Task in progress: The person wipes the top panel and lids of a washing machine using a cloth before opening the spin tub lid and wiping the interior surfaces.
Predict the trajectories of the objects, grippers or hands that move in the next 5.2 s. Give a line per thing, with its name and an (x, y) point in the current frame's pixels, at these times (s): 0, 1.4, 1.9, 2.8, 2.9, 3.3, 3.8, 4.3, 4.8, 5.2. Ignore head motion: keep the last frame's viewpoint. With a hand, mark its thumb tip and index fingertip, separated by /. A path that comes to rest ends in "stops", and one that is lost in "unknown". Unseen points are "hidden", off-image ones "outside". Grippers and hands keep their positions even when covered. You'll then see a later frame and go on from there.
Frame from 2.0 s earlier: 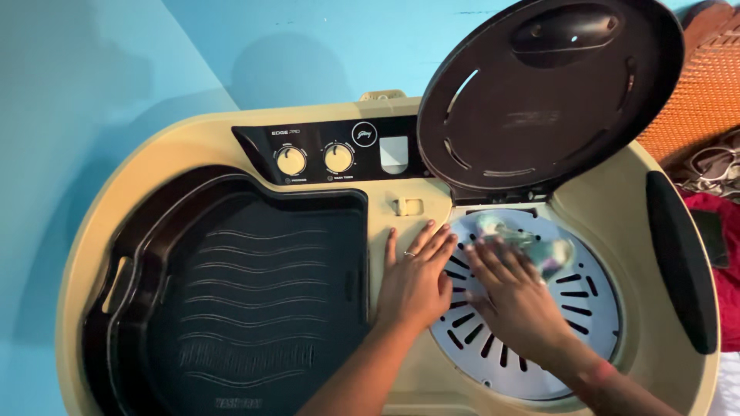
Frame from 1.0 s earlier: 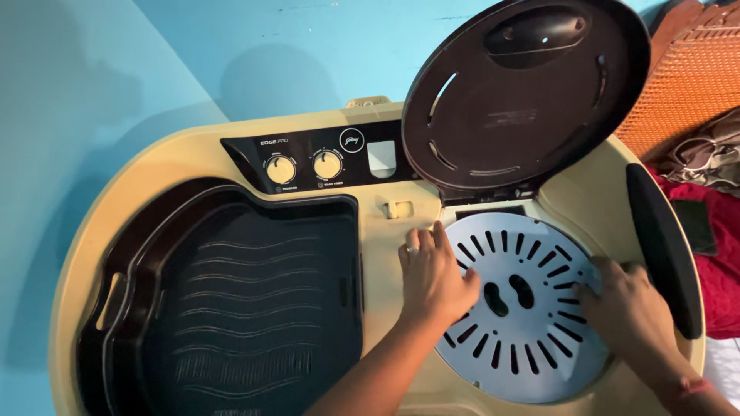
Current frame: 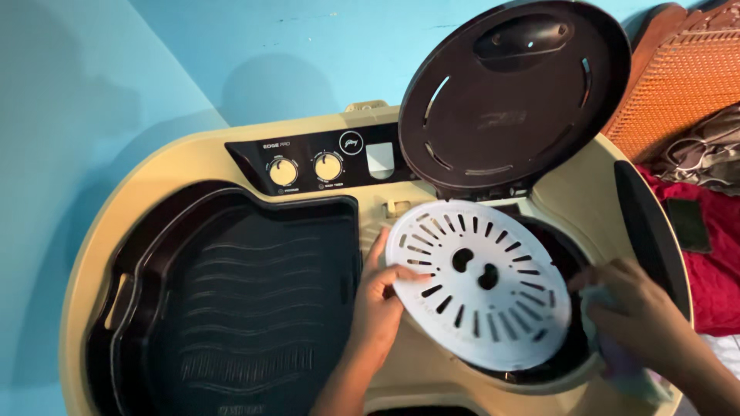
multicolored cleaning cloth: (615, 341) (425, 236) (541, 306) (489, 347) (494, 347) (559, 286) (579, 263) (472, 310) (481, 248) (527, 324)
light blue slotted spin cap disc: (476, 270) (456, 280) (464, 282) (471, 282) (476, 281) (521, 225) (360, 162) (318, 217) (336, 231) (336, 235)
left hand: (422, 286)/(419, 273) (419, 299)/(421, 282) (418, 292)/(421, 280) (418, 292)/(423, 279) (427, 296)/(429, 278) (447, 293)/(447, 255) (280, 241)/(252, 204) (320, 290)/(327, 267) (354, 307)/(352, 268) (394, 320)/(400, 269)
right hand: (591, 310)/(583, 289) (452, 259)/(415, 237) (541, 337)/(526, 307) (503, 378)/(473, 343) (524, 364)/(488, 340) (591, 301)/(586, 265) (602, 282)/(598, 256) (467, 358)/(451, 323) (484, 279)/(471, 239) (527, 381)/(525, 365)

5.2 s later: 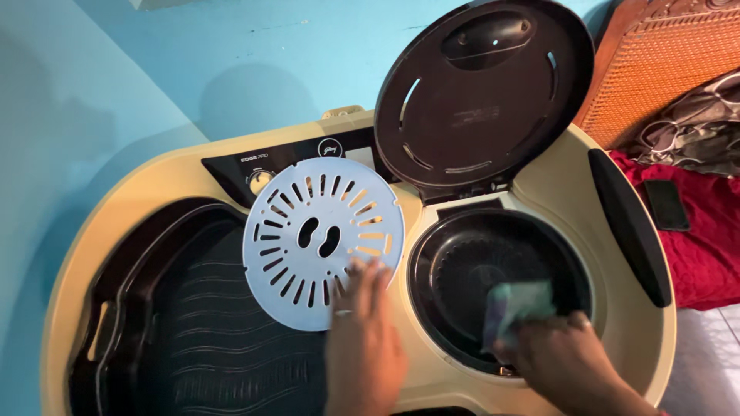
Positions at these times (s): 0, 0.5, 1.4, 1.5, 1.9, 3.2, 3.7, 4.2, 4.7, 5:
multicolored cleaning cloth: (517, 312) (419, 256) (503, 195) (497, 192) (441, 213) (418, 275) (420, 240) (468, 209) (532, 212) (567, 268)
left hand: (384, 319)/(385, 268) (425, 300)/(427, 269) (443, 288)/(415, 257) (442, 289)/(412, 255) (437, 287)/(403, 244) (432, 289)/(398, 249) stops
right hand: (521, 368)/(519, 352) (425, 331)/(409, 303) (543, 216)/(513, 196) (512, 220)/(492, 198) (434, 265)/(425, 216) (435, 325)/(410, 306) (433, 290)/(411, 259) (473, 245)/(456, 213) (534, 246)/(529, 223) (549, 301)/(556, 284)

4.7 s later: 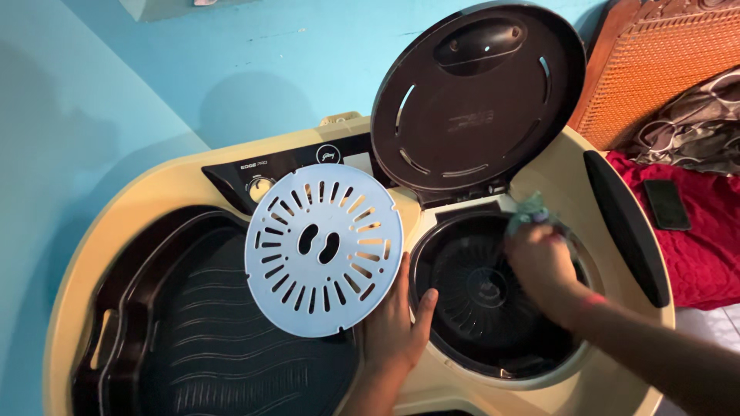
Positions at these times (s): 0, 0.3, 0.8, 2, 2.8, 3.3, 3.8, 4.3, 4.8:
multicolored cleaning cloth: (530, 216) (565, 271) (442, 341) (555, 237) (567, 329) (488, 266) (421, 213) (498, 211) (563, 274)
left hand: (434, 292)/(401, 253) (431, 293)/(399, 256) (433, 294)/(402, 256) (430, 295)/(407, 260) (432, 298)/(404, 264) (415, 294)/(389, 269) (422, 289)/(398, 256) (425, 308)/(400, 258) (435, 326)/(423, 289)
right hand: (532, 250)/(527, 227) (547, 305)/(554, 288) (450, 355)/(452, 353) (573, 265)/(574, 260) (566, 377)/(572, 352) (415, 317)/(410, 301) (438, 226)/(429, 210) (523, 230)/(522, 219) (552, 295)/(560, 308)

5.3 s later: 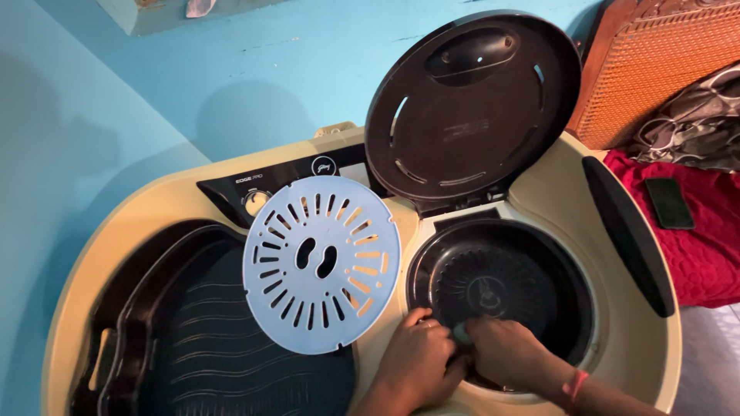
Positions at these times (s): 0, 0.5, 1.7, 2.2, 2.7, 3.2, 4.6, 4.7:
multicolored cleaning cloth: (461, 334) (528, 289) (500, 325) (454, 263) (528, 309) (489, 357) (500, 356) (495, 359)
left hand: (465, 363)/(448, 364) (470, 359)/(455, 361) (472, 358)/(451, 364) (472, 364)/(468, 343) (482, 378)/(455, 363) (479, 388)/(450, 365) (487, 390)/(451, 369) (488, 392)/(454, 371)
right hand: (474, 362)/(477, 350) (556, 315)/(539, 289) (542, 368)/(497, 349) (467, 292)/(449, 254) (537, 363)/(549, 333) (494, 395)/(491, 368) (520, 385)/(504, 356) (524, 383)/(507, 361)

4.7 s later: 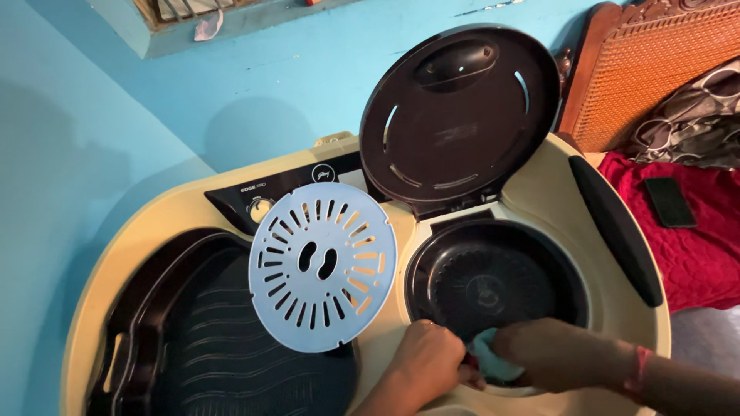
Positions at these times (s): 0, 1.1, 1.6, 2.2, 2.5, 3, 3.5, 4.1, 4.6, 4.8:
multicolored cleaning cloth: (490, 356) (533, 144) (477, 139) (513, 140) (546, 172) (525, 119) (449, 157) (493, 173) (487, 97) (527, 135)
black vented inner spin tub lid: (495, 297) (503, 236) (494, 170) (475, 173) (481, 172) (470, 163) (472, 157) (470, 161) (456, 164) (459, 162)
left hand: (482, 387)/(449, 368) (479, 245)/(476, 235) (450, 136)/(453, 131) (455, 133)/(449, 132) (448, 124)/(443, 128) (435, 94)/(434, 121) (423, 80)/(425, 114) (425, 86)/(428, 102) stops
right hand: (519, 379)/(501, 357) (545, 195)/(536, 156) (459, 198)/(478, 129) (493, 185)/(509, 141) (519, 210)/(537, 184) (500, 163)/(533, 117) (411, 225)/(425, 169) (475, 217)/(498, 183) (478, 136)/(499, 92) (524, 155)/(543, 129)

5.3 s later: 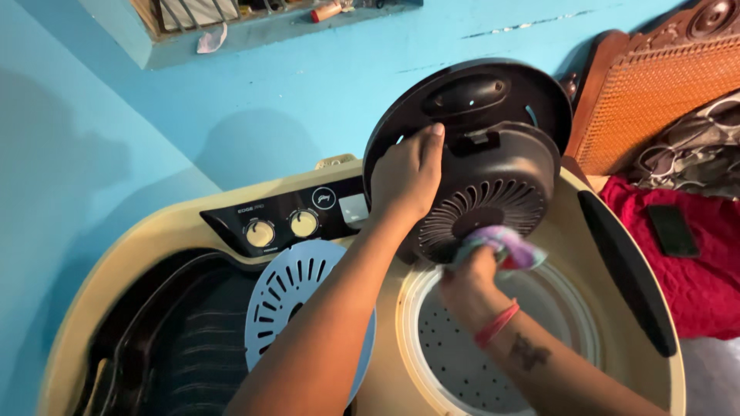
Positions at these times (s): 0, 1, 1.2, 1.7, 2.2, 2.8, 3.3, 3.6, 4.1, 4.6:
multicolored cleaning cloth: (502, 247) (439, 348) (423, 372) (609, 399) (550, 257) (541, 331) (531, 407) (549, 299) (565, 355) (473, 398)
left hand: (439, 126)/(441, 132) (437, 281)/(418, 236) (431, 291)/(408, 248) (428, 296)/(408, 251) stops
right hand: (484, 231)/(471, 223) (408, 325)/(397, 307) (433, 391)/(419, 381) (601, 366)/(580, 360) (561, 305)/(546, 277) (460, 401)/(452, 392) (556, 413)/(521, 400) (580, 300)/(553, 274) (600, 375)/(589, 367) (498, 397)/(482, 378)

